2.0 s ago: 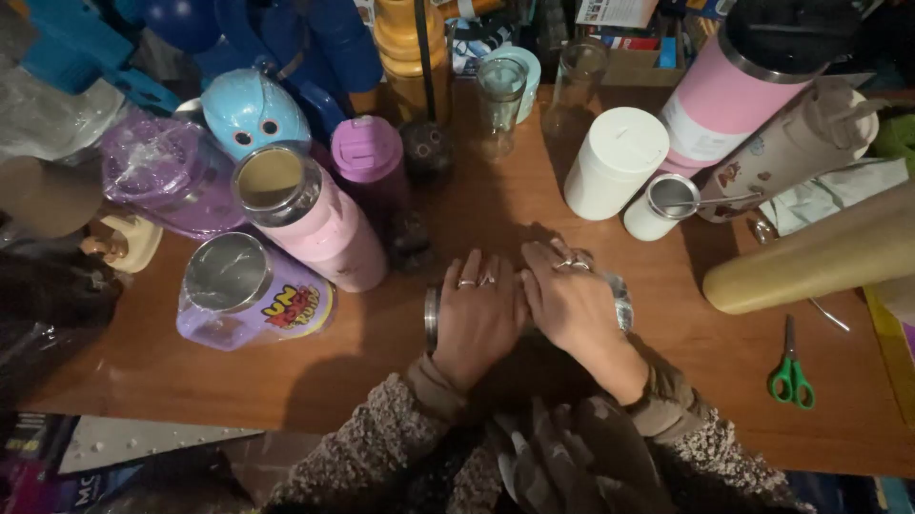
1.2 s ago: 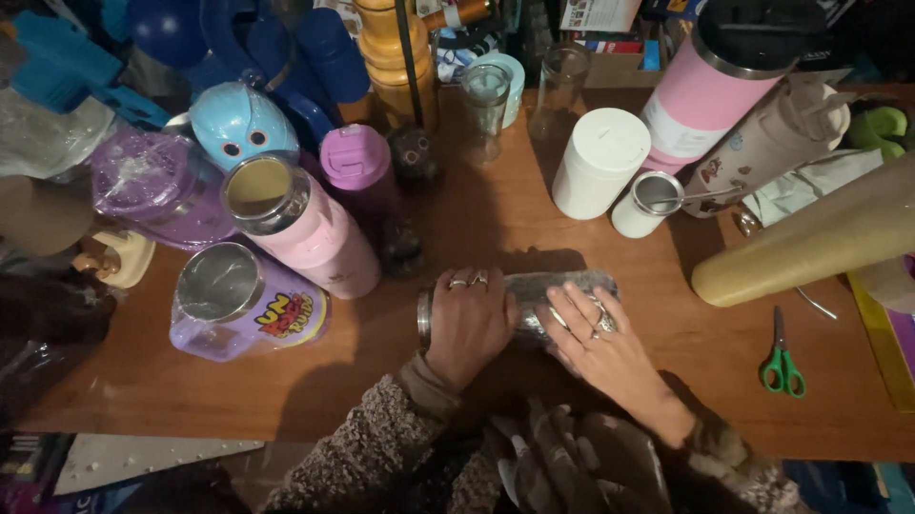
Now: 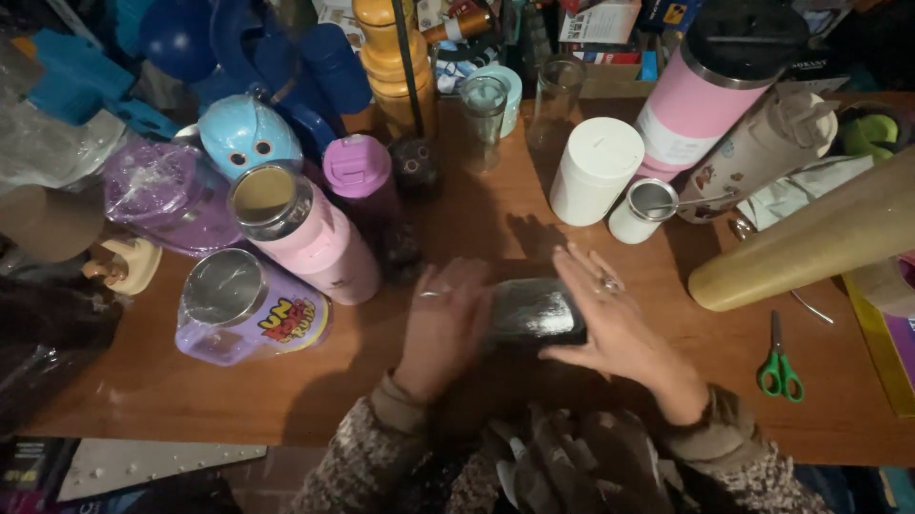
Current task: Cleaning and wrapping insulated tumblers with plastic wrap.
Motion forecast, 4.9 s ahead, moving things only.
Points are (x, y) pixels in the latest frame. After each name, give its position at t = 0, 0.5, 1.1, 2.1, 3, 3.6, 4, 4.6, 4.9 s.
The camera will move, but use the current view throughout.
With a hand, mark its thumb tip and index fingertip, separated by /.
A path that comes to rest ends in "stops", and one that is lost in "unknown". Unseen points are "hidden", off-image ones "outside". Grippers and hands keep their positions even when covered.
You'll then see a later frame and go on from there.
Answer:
black steel tumbler: (518, 313) (503, 322) (546, 290) (552, 303) (550, 293) (551, 293) (542, 284) (522, 226) (527, 222)
left hand: (492, 297)/(487, 281) (469, 372)/(427, 280) (535, 315)/(518, 233) (546, 322)/(549, 245) (567, 321)/(570, 252) (495, 282)/(539, 214) (540, 360)/(520, 267) (553, 287)/(499, 214) (506, 261)/(491, 227)
right hand: (543, 355)/(557, 256) (536, 360)/(518, 282) (554, 358)/(546, 299) (618, 313)/(593, 233) (566, 336)/(577, 274) (640, 276)/(629, 210) (523, 350)/(542, 281) (532, 272)/(542, 217) (562, 252)/(537, 229)

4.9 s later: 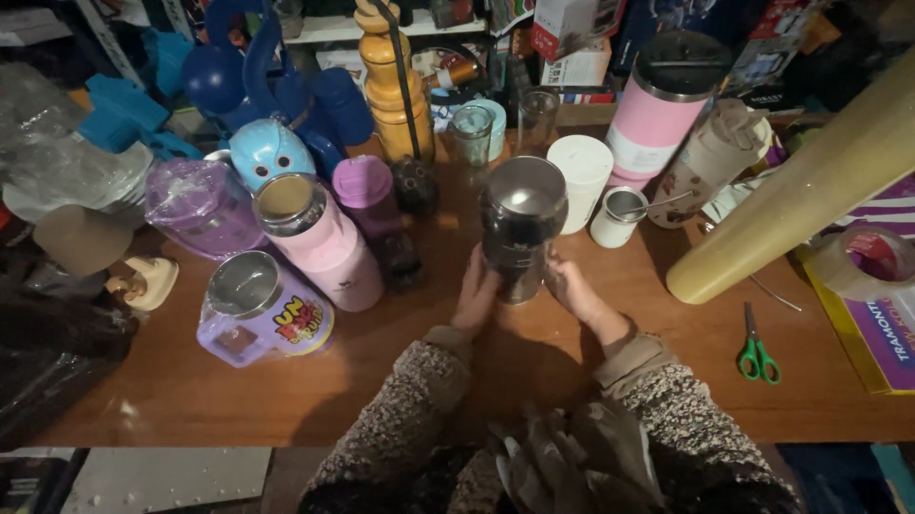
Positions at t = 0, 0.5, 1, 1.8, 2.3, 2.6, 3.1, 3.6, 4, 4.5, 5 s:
black steel tumbler: (520, 231) (519, 230) (519, 235) (546, 181) (545, 158) (542, 157) (511, 215) (516, 224) (516, 223) (520, 221) (513, 229)
left hand: (503, 266)/(488, 238) (477, 217)/(488, 210) (481, 232)/(504, 226) (505, 272)/(487, 242) (505, 254)/(490, 225) (507, 254)/(493, 224) (547, 249)/(468, 141) (543, 267)/(485, 164) (521, 157)/(523, 116) (491, 165)/(512, 147) (458, 199)/(478, 180)
right hand: (554, 257)/(530, 238) (566, 236)/(544, 198) (553, 251)/(544, 243) (520, 263)/(540, 204) (517, 237)/(538, 185) (521, 236)/(545, 182) (501, 290)/(519, 228) (535, 294)/(547, 203) (531, 171)/(532, 101) (578, 167)/(533, 141) (616, 179)/(556, 152)

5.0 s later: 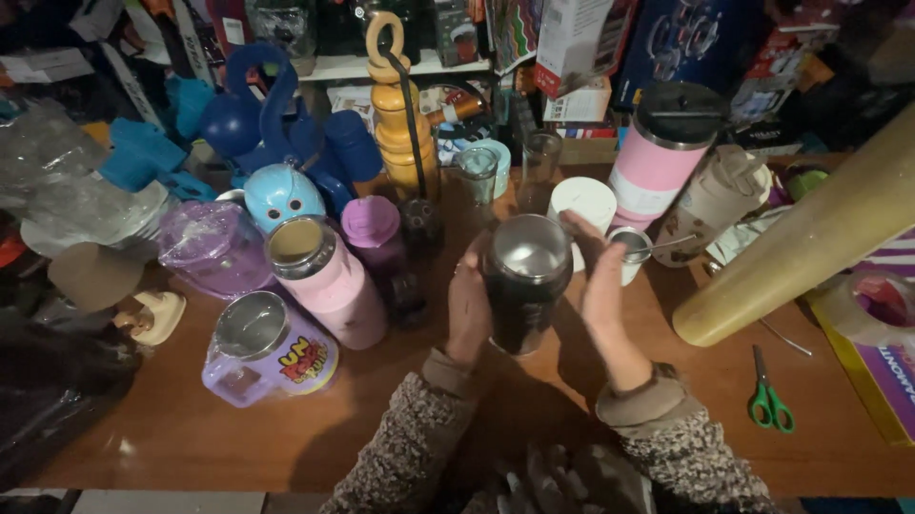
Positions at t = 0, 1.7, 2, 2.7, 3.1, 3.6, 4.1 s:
black steel tumbler: (525, 286) (544, 262) (553, 272) (535, 297) (523, 287) (529, 293) (533, 288)
left hand: (470, 258)/(489, 235) (561, 316)/(516, 199) (569, 320)/(533, 213) (492, 311)/(505, 255) (494, 290)/(494, 255) (509, 300)/(493, 256) (503, 248)/(496, 206)
right hand: (628, 243)/(567, 210) (549, 349)/(540, 332) (648, 328)/(610, 238) (603, 288)/(573, 275) (561, 311)/(557, 266) (564, 296)/(553, 261) (583, 254)/(574, 211)

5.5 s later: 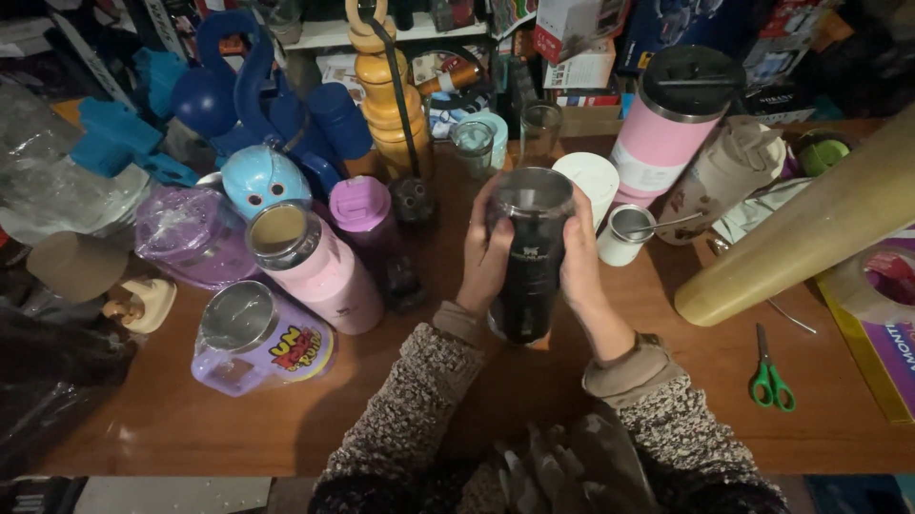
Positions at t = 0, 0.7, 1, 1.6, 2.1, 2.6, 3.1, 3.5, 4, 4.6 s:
black steel tumbler: (528, 257) (527, 256) (526, 254) (530, 254) (531, 270) (528, 270) (535, 266) (533, 251) (477, 198) (463, 179)
left hand: (510, 217)/(503, 175) (482, 211)/(500, 173) (507, 215)/(497, 171) (477, 215)/(502, 193) (480, 242)/(507, 231) (472, 272)/(503, 259) (479, 294)/(502, 272) (488, 307)/(491, 277) (447, 282)/(431, 246) (470, 281)/(441, 245)
right hand: (575, 218)/(562, 178) (595, 209)/(560, 177) (571, 223)/(558, 177) (593, 185)/(558, 181) (602, 245)/(562, 215) (597, 272)/(558, 261) (513, 353)/(558, 271) (501, 324)/(545, 257) (444, 259)/(494, 195) (433, 241)/(475, 182)

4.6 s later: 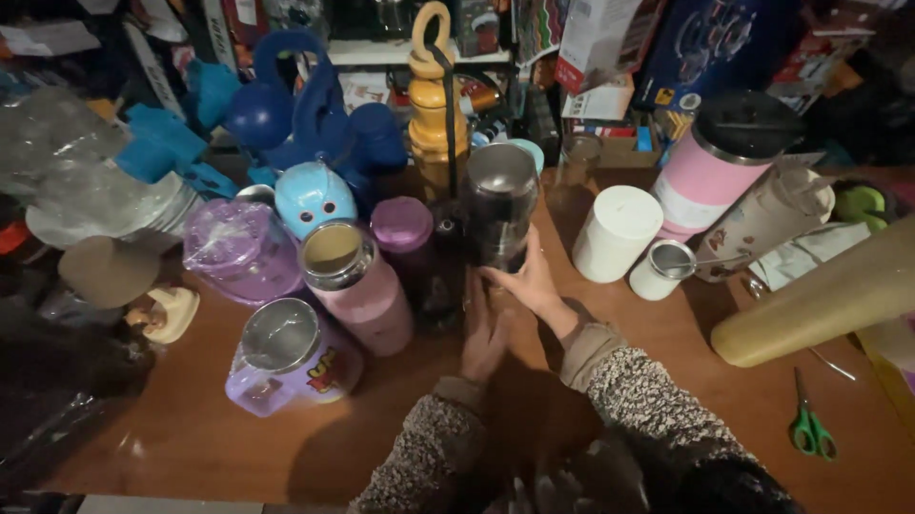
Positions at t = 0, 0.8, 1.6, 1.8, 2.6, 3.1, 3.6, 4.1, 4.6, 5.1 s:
white lidded tumbler: (616, 234) (616, 234) (616, 234) (616, 234) (624, 216) (593, 295) (579, 324) (579, 330) (577, 336) (573, 335)
roll of plastic wrap: (829, 293) (829, 293) (829, 293) (829, 293) (829, 293) (829, 293) (829, 293) outside (656, 142) (643, 136)
left hand: (508, 312)/(479, 275) (560, 311)/(571, 296) (559, 281)/(555, 284) (567, 282)/(563, 280) (662, 248)/(599, 195) (612, 344)/(582, 267) (583, 376)/(566, 306) (584, 380)/(568, 314) (578, 383)/(567, 320) (575, 385)/(564, 317)
right hand: (476, 271)/(518, 215) (519, 419)/(479, 369) (498, 488)/(470, 468) (541, 506)/(489, 468) (658, 293)/(700, 273) (650, 308)/(686, 282) (764, 327)/(841, 325) (729, 311)/(808, 285) (582, 246)/(639, 196) (690, 246)/(728, 240)

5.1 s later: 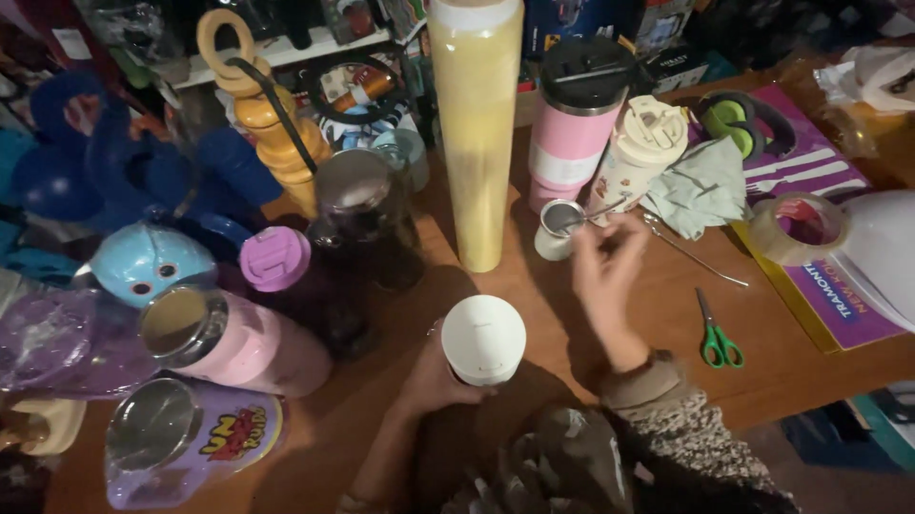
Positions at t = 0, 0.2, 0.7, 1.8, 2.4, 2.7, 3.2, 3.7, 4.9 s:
white lidded tumbler: (482, 343) (483, 341) (483, 341) (485, 346) (483, 344) (484, 346) (494, 319) (480, 319) (493, 312)
metal straw: (593, 216) (597, 214) (707, 237) (675, 270) stops
pale green cloth: (696, 187) (696, 187) (696, 187) (689, 211) (616, 350) (583, 370) (594, 321) (506, 334) (540, 343)
left hand: (491, 396)/(468, 326) (491, 393)/(471, 324) (490, 394)/(479, 331) (487, 398)/(475, 318) (487, 397)/(468, 318) (494, 401)/(464, 310) (513, 364)/(466, 268) (480, 332)/(475, 271) (511, 357)/(470, 275)
right hand: (571, 226)/(605, 213) (596, 217)/(609, 206) (709, 236)/(705, 226) (707, 197)/(723, 188) (655, 338)/(650, 316) (591, 405)/(575, 340) (601, 321)/(579, 285) (461, 352)/(441, 308) (513, 298)/(500, 273)

